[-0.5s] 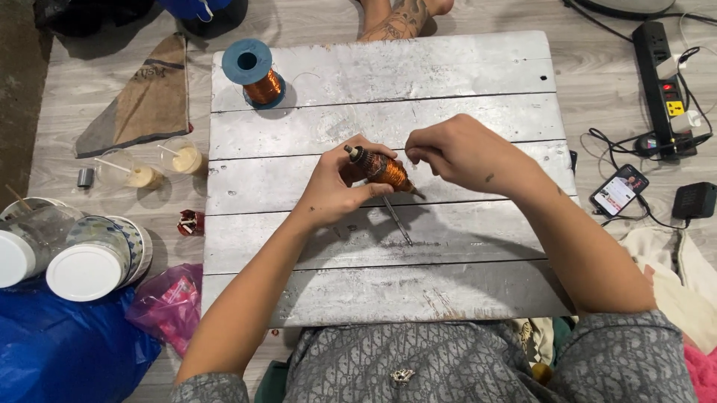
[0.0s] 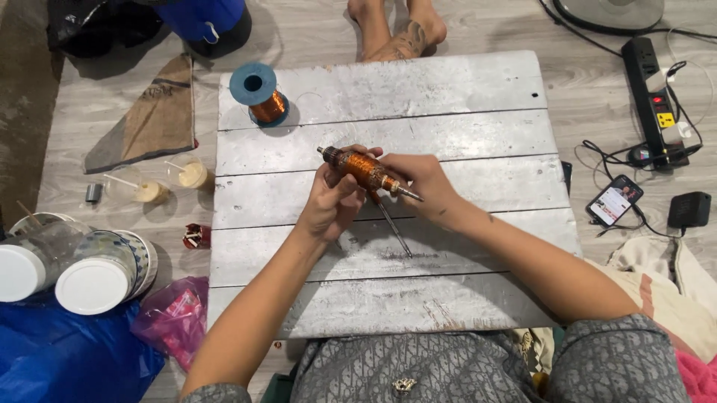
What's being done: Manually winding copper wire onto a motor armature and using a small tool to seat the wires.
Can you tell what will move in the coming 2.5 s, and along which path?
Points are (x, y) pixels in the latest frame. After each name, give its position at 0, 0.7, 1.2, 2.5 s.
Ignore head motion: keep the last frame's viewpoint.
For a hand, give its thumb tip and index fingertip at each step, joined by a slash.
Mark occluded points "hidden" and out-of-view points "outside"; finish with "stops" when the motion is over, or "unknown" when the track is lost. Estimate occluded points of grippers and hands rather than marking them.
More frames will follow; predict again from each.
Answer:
copper-wound motor armature: (363, 170) (358, 140) (327, 117) (362, 137)
left hand: (355, 178)/(365, 150) (356, 145)/(357, 123) (327, 118)/(329, 101) (354, 140)/(358, 125)
right hand: (377, 169)/(374, 176) (379, 163)/(374, 184) (472, 126)/(481, 160) (377, 161)/(388, 157)

